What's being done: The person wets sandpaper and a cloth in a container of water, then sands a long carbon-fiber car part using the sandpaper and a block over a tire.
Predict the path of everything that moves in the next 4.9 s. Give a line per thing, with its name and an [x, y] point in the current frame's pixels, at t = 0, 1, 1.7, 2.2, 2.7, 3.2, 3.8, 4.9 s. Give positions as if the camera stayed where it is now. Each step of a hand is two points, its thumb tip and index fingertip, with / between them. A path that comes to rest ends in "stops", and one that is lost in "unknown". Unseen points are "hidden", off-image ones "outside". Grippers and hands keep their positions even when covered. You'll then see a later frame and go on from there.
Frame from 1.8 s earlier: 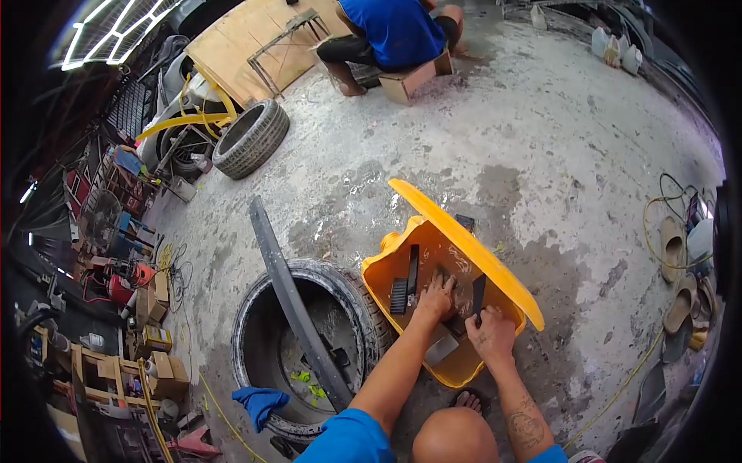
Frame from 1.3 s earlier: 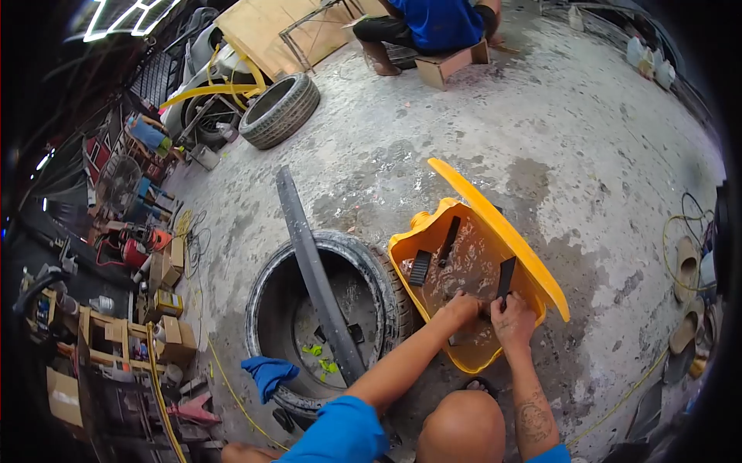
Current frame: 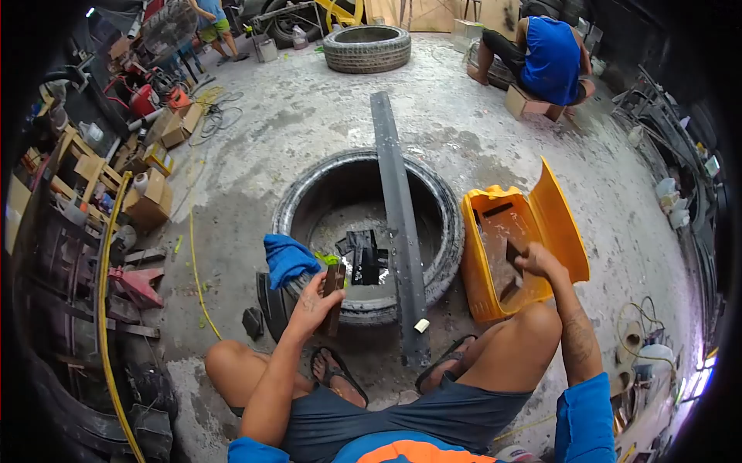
black sandpaper sheet: [515, 256] [555, 205] [563, 194] [507, 196] [366, 281] [372, 299] [371, 287] [379, 302]
wide brown sanding block: [333, 296] [521, 274] [510, 275] [510, 275] [510, 275] [510, 275] [510, 275] hidden
narrow dark sanding block: [497, 210] [497, 210] [431, 237] [358, 266] [357, 282] [353, 279] [347, 276] hidden
left hand: [346, 295]/[332, 275] [535, 274]/[528, 262] [501, 231]/[503, 222] [362, 275]/[357, 261] [357, 285]/[361, 277] [356, 297]/[360, 279] [349, 290]/[347, 272] [350, 290]/[362, 288]
right hand: [518, 263]/[525, 263] [559, 217]/[558, 219] [568, 210]/[567, 216] [516, 213]/[517, 216] [367, 323]/[379, 311] [379, 272]/[382, 272] [382, 262]/[383, 248] [369, 290]/[369, 272]

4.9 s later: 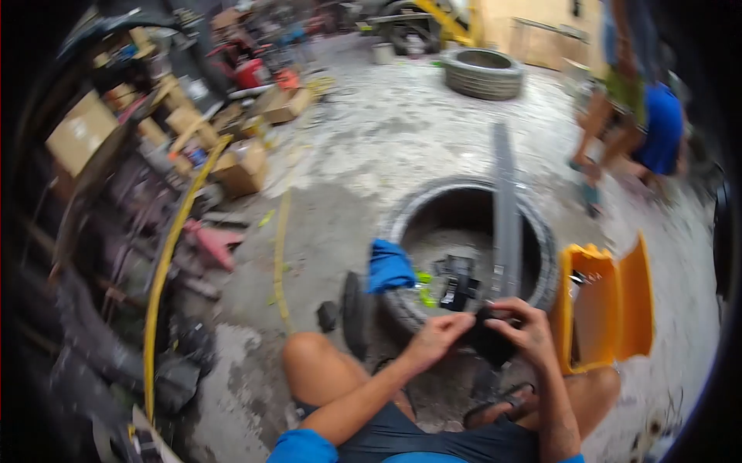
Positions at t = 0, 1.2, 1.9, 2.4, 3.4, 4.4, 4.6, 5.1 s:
black sandpaper sheet: [492, 337] [539, 336] [541, 320] [533, 320] [552, 313] [545, 322] stops
narrow dark sanding block: hidden [496, 332] [499, 326] [488, 327] [511, 320] [501, 331] stops
small black angular car part: [327, 316] [333, 317] [289, 409] [343, 440] [278, 398] stops
left hand: [468, 320]/[475, 319] [326, 314]/[337, 305] [289, 406]/[279, 404] [340, 445]/[332, 433] [248, 409]/[246, 409] [272, 447]/[272, 449] [275, 445]/[275, 448] [277, 444]/[277, 447]
right hand: [491, 324]/[493, 307] [546, 326]/[555, 304] [549, 307]/[549, 288] [540, 306]/[541, 285] [559, 300]/[558, 281] [549, 309]/[549, 291] stops

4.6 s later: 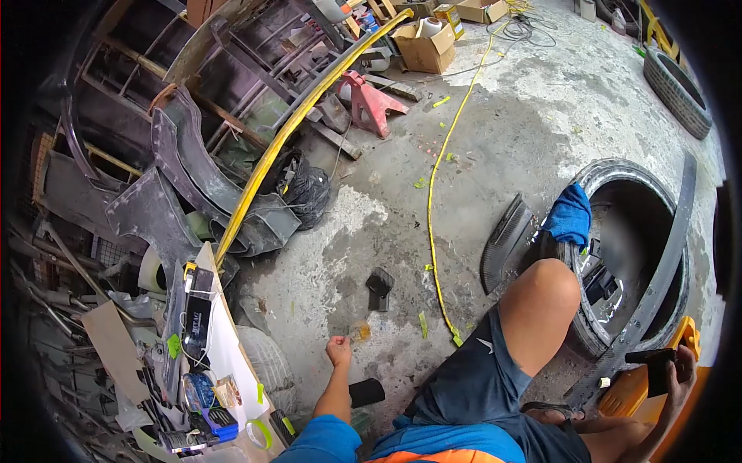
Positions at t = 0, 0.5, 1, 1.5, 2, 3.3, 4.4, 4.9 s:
narrow dark sanding block: [645, 357] [643, 355] [643, 357] [643, 360] [658, 368] [652, 349] [650, 359] [648, 357]
small thin brush: [351, 336] [353, 335] [352, 334] hidden hidden [347, 337] [333, 354] [357, 358]
left hand: [345, 335]/[343, 339] [348, 336]/[345, 338] [343, 331]/[336, 334] [409, 293]/[405, 293] [653, 242]/[652, 231] [347, 323]/[333, 327] [333, 353]/[332, 357] [358, 364]/[361, 365]
right hand: [671, 365]/[678, 349] [671, 362]/[678, 347] [669, 366]/[677, 350] [665, 371]/[675, 355] [672, 377]/[682, 360] [687, 357]/[687, 351] [683, 367]/[690, 359] [680, 365]/[683, 353]

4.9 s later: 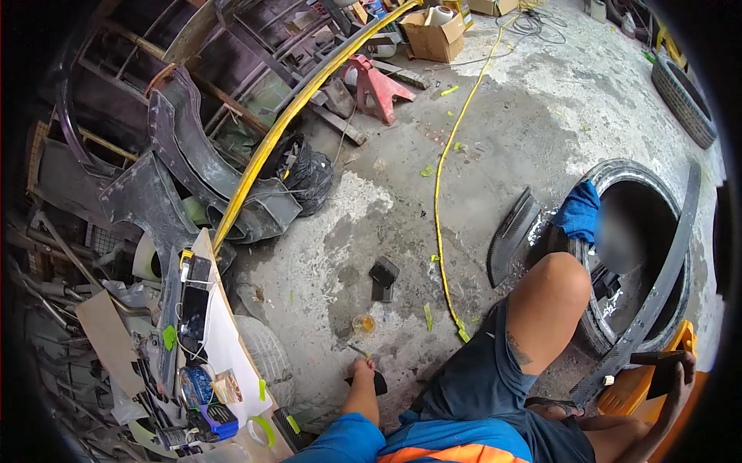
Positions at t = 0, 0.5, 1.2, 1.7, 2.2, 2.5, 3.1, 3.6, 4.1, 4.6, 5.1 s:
black sandpaper sheet: [664, 375] [680, 363] [677, 384] [659, 380] [654, 380] [660, 387] [664, 369] [693, 358] [692, 359] [688, 344] [686, 339]
narrow dark sanding block: [650, 358] [666, 349] [663, 367] [643, 362] [638, 365] [641, 369] [644, 351] [654, 347] [663, 343] [672, 338] [668, 337]
short curved dark car trim piece: [511, 236] [511, 236] [511, 236] [519, 228] [363, 242] [323, 268] [363, 279] stops
left hand: [360, 357]/[363, 357] [459, 186]/[456, 165] [515, 204]/[503, 193] [514, 217]/[507, 211] [352, 229]/[347, 234] [314, 260]/[307, 258] [371, 221]/[367, 215] [697, 340]/[696, 326] [698, 332]/[693, 345] [689, 311]/[686, 325] [687, 305]/[682, 323]
right hand: [681, 367]/[683, 355] [688, 349]/[694, 336] [690, 374]/[694, 369] [674, 369]/[678, 366] [672, 369]/[675, 362] [677, 372]/[680, 364] [676, 355]/[683, 346] unknown

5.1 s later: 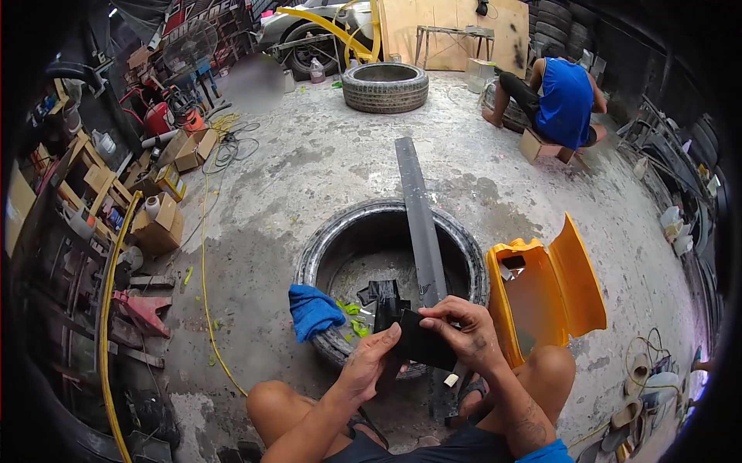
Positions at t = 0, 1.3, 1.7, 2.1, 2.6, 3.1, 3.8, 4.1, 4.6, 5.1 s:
black sandpaper sheet: [425, 341] [399, 315] [398, 345] [382, 349] [379, 334] [273, 324] [252, 322] [248, 324] [276, 332] [296, 365]
narrow dark sanding block: [392, 369] [401, 350] [397, 346] [392, 342] [390, 327] hidden hidden hidden hidden hidden
blue cloth: [313, 311] [313, 311] [313, 311] [313, 311] [313, 311] [313, 311] [306, 310] [396, 272] [557, 321] [533, 333]
long gray carbon-fiber strip: [425, 257] [425, 257] [425, 257] [425, 257] [429, 266] [408, 277] [409, 258] stops
left hand: [392, 326]/[412, 332] [368, 341]/[369, 301] [421, 361]/[414, 329] [397, 354]/[388, 335] [393, 343]/[382, 326] [288, 329]/[281, 322] [265, 321]/[265, 322] [260, 324]/[260, 324] [292, 331]/[280, 328] [316, 373]/[302, 372]
right hand: [426, 327]/[424, 316] [432, 331]/[428, 317] [422, 349]/[419, 328] [452, 377]/[454, 354] [461, 368]/[451, 384] [423, 370]/[414, 383] [313, 309]/[313, 303] [459, 217]/[456, 217] [552, 292]/[557, 287] [536, 319]/[532, 317]

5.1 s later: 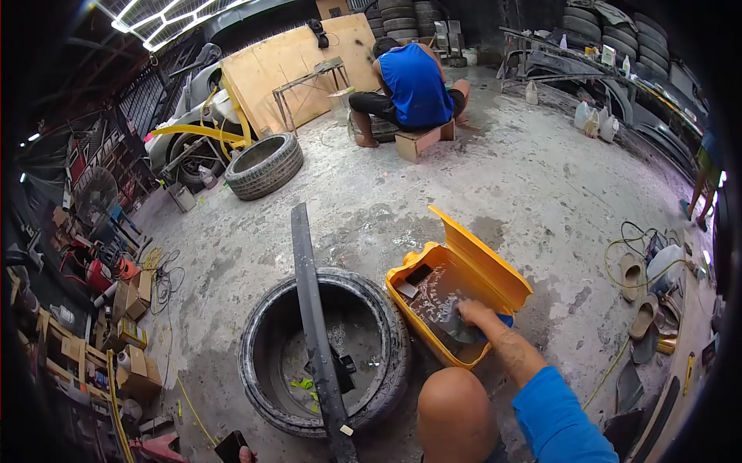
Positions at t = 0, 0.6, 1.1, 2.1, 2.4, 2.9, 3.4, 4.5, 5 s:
black sandpaper sheet: [231, 447] [238, 454] [252, 431] [276, 420] [270, 444] [260, 462] [279, 428] outside [268, 458]
blue cloth: [478, 324] [478, 248] [501, 234] [502, 261] [493, 265] [490, 268] [478, 270] [491, 274] [492, 268]
left hand: [243, 449]/[242, 451] [246, 454]/[244, 450] [274, 435]/[264, 446] [297, 418]/[289, 423] [284, 441]/[284, 445] [271, 458]/[271, 462] [293, 424]/[286, 426] outside [281, 456]/[282, 462]
right hand: [463, 317]/[459, 316] [489, 229]/[494, 210] [513, 228]/[526, 204] [508, 269]/[508, 260] [494, 274]/[493, 267] [477, 301]/[499, 259] [480, 289]/[489, 282] [488, 281]/[502, 258] [513, 241]/[511, 235]

